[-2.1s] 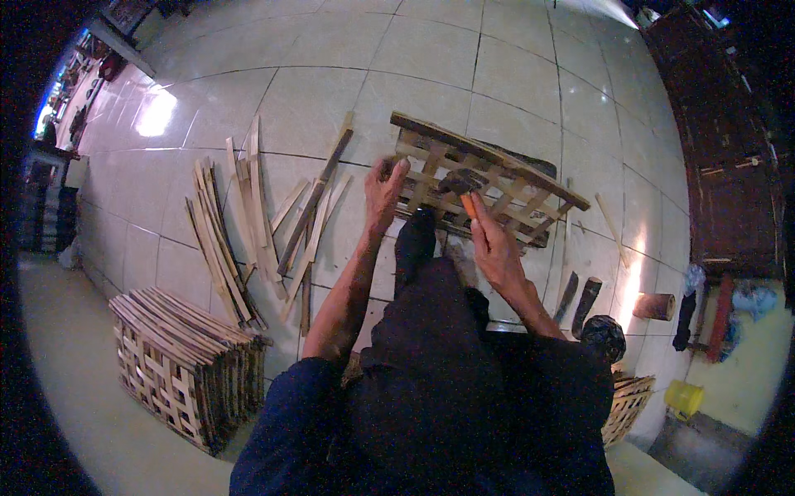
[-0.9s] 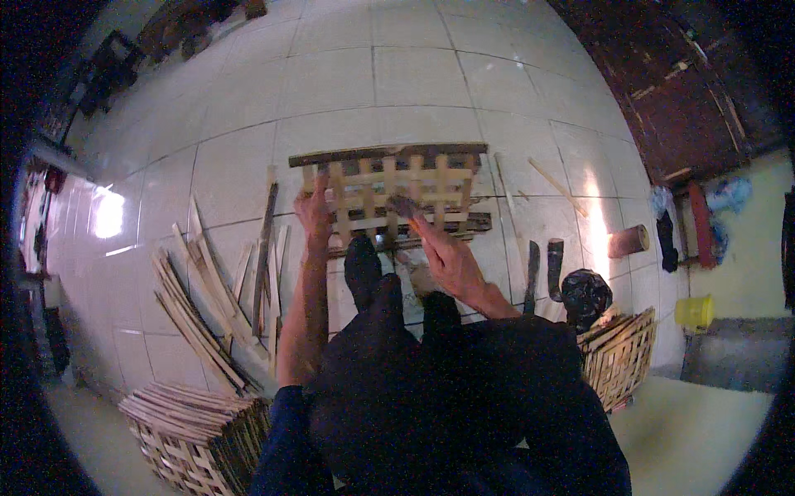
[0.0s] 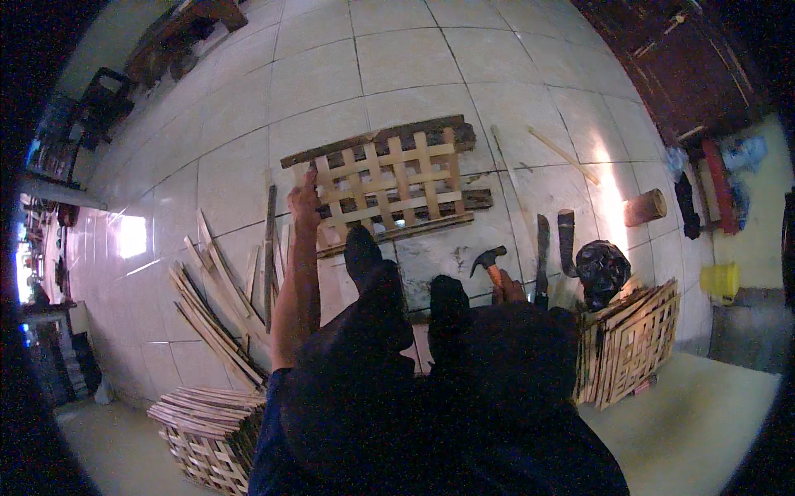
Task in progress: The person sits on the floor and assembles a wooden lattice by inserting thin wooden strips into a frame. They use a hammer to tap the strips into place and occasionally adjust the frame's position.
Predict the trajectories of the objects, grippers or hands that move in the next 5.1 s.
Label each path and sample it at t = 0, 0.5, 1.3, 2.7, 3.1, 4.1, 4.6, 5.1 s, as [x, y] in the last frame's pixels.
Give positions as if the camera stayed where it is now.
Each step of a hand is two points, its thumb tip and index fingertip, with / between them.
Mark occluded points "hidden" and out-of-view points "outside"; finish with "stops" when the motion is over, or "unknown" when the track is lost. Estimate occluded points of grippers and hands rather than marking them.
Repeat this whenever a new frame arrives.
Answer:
woven bamboo panel with dark rails: [385, 186] [371, 193] [353, 187] [117, 379] [205, 464] [189, 480] [195, 462] [195, 462]
claw hammer with orange handle: [496, 275] [431, 177] [465, 248] hidden hidden hidden hidden [484, 263]
dark wooden support plank: [416, 211] [416, 211] [416, 211] [416, 211] [416, 211] [416, 211] [416, 211] [435, 213]
left hand: [315, 173]/[316, 180] [306, 176]/[311, 183] [282, 174]/[292, 186] [165, 386]/[151, 375] outside [200, 430]/[190, 424] [261, 282]/[254, 272] [389, 230]/[395, 195]
right hand: [498, 286]/[503, 268] [443, 201]/[434, 163] [472, 266]/[469, 242] [375, 196]/[372, 185] [369, 214]/[363, 205] [376, 230]/[374, 224] [438, 228]/[438, 220] [626, 312]/[634, 311]

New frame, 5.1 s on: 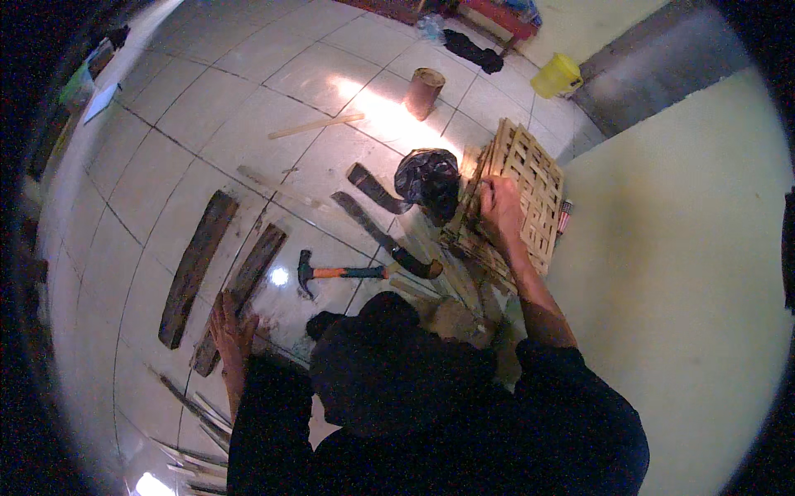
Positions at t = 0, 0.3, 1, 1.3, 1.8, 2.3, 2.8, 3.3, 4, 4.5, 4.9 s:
woven bamboo lattice panel: [478, 192] [484, 189] [465, 107] [210, 209] [211, 282] [214, 288] stops
bamboo strip with dark bark side: [213, 420] [213, 420] [213, 420] [213, 420] [213, 420] [213, 420] [213, 420] [213, 420] [213, 419] [215, 409] [181, 389]
dark wooden support plank: [240, 295] [234, 294] [245, 305] [254, 319] stops
left hand: [249, 318]/[225, 292] [240, 310]/[215, 288] [243, 317]/[231, 296] [176, 329]/[178, 318] [198, 348]/[191, 345] [208, 359]/[210, 357] [211, 360]/[213, 358] [216, 358]/[216, 357] [225, 431]/[223, 429] [228, 419]/[228, 422] [198, 408]/[197, 406]
right hand: [482, 187]/[490, 178] [491, 177]/[502, 172] [440, 147]/[444, 118] [287, 254]/[257, 259] [271, 275]/[248, 287] [272, 236]/[266, 217] [275, 238]/[268, 221] [278, 233]/[276, 221] [301, 205]/[299, 192] [306, 206]/[302, 193] [290, 206]/[282, 190]

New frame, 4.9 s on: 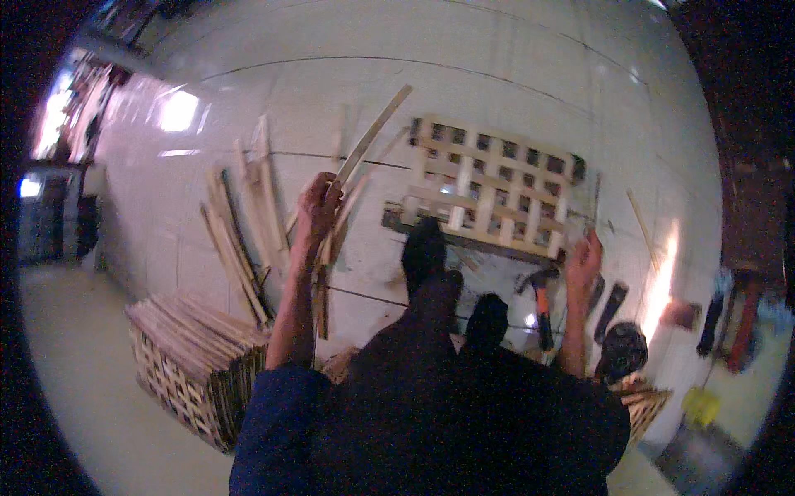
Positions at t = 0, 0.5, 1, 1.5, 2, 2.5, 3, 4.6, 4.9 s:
bamboo strip with dark bark side: [352, 161] [490, 226] [480, 243] [484, 242] [490, 244] [473, 240] [480, 239] [472, 245] [475, 244]
left hand: [338, 187]/[339, 183] [416, 147]/[403, 135] [420, 153]/[421, 149] [422, 153]/[423, 150] [425, 158]/[428, 156] [427, 167]/[431, 161] [424, 158]/[430, 152] stops
right hand: [581, 242]/[590, 228] [580, 248]/[570, 246] [558, 264]/[555, 265] [557, 257]/[560, 250] stops

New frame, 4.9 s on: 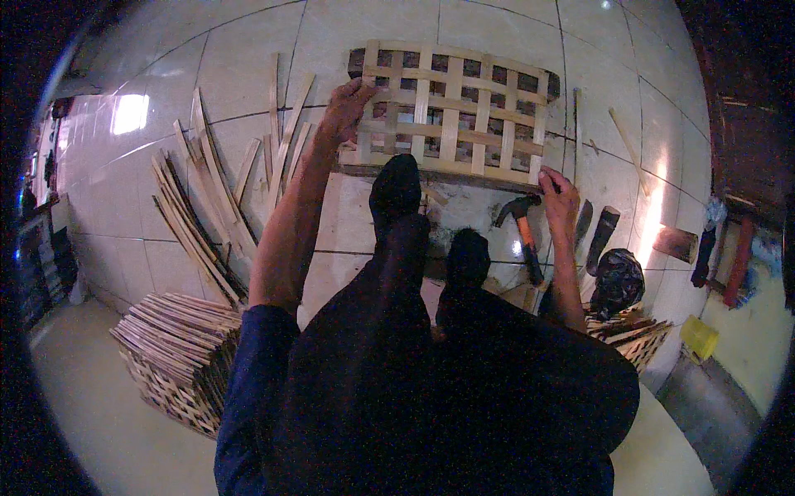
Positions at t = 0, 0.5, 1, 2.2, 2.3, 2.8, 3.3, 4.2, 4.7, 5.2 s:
bamboo strip with dark bark side: [287, 139] [287, 139] [272, 158] [454, 165] stops
left hand: [376, 86]/[382, 84] [366, 92]/[356, 84] [272, 172]/[275, 177] [439, 169]/[450, 148] [441, 170]/[448, 150] [435, 174]/[447, 155] [430, 169]/[440, 153] [433, 172]/[444, 155] [499, 169]/[508, 155] [502, 165]/[503, 156]
right hand: [543, 176]/[545, 169] [549, 173]/[550, 166] [557, 176]/[558, 170] [545, 182]/[545, 179] [542, 182]/[541, 180] [542, 179]/[540, 177] [508, 192]/[515, 176] [503, 191]/[508, 173] [498, 192]/[505, 172] [511, 205]/[523, 188]

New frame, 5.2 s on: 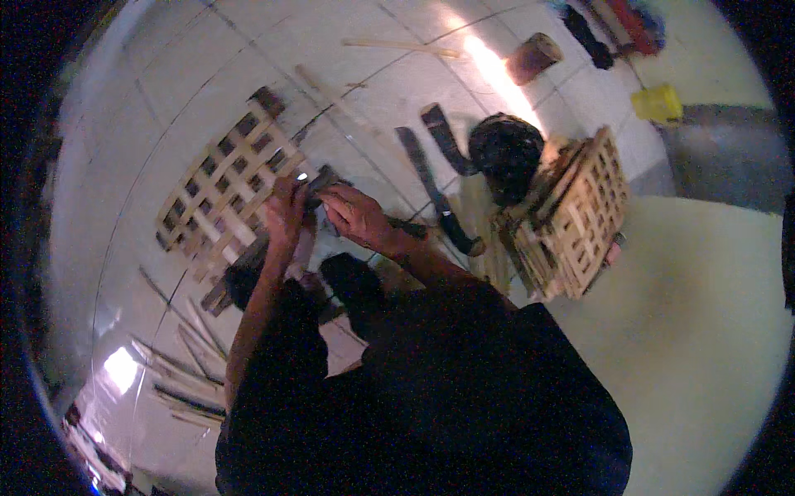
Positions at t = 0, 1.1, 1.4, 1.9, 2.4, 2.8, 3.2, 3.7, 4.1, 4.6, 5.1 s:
claw hammer with orange handle: [402, 226] [402, 226] [402, 226] [381, 220] [364, 216] [379, 220] [348, 201] [349, 199] [354, 189] [361, 192] [382, 185]
left hand: [305, 190]/[301, 182] [325, 188]/[317, 181] [321, 188]/[312, 184] [320, 186]/[317, 181] [320, 186]/[316, 181] [319, 187]/[315, 183] [320, 188]/[314, 186] [322, 187]/[316, 185] [318, 194]/[303, 184] [319, 194]/[306, 178] [318, 194]/[304, 173]
right hand: [336, 212]/[328, 191] [524, 139]/[532, 140] [422, 164]/[426, 162] [328, 185]/[327, 192] [382, 224]/[383, 210] [390, 231]/[388, 222] [361, 212]/[363, 205] [358, 210]/[366, 206] [360, 203]/[365, 199] [360, 205]/[367, 203] [382, 196]/[388, 192]

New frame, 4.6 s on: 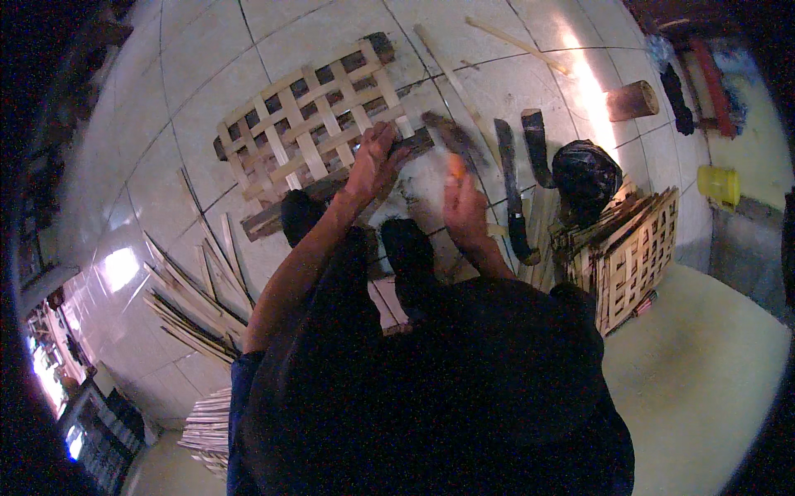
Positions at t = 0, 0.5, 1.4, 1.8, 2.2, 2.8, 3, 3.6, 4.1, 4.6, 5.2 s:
claw hammer with orange handle: [456, 166] [469, 166] [475, 182] [475, 182] [475, 182] [475, 182] [475, 182] [475, 182] [475, 182] [475, 182] [480, 178]
bamboo strip with dark bark side: [333, 185] [333, 182] [338, 181] [340, 179] [331, 184] [300, 200] [300, 200] [323, 188] [320, 191] [309, 196] [328, 185]
left hand: [402, 155]/[395, 134] [400, 155]/[393, 129] [324, 201]/[318, 180] [329, 195]/[327, 180] [343, 189]/[334, 171] [310, 179]/[319, 168] [293, 195]/[297, 190] [266, 237]/[261, 230] [267, 235]/[262, 231] [260, 231]/[255, 224] [268, 218]/[264, 211]
right hand: [446, 178]/[452, 179] [465, 178]/[470, 176] [591, 161]/[595, 161] [594, 156]/[599, 157] [599, 150]/[603, 151] [323, 159]/[327, 168] [303, 183]/[310, 182] [293, 208]/[282, 192] [287, 215]/[280, 203] [295, 205]/[286, 188] [483, 189]/[492, 172]

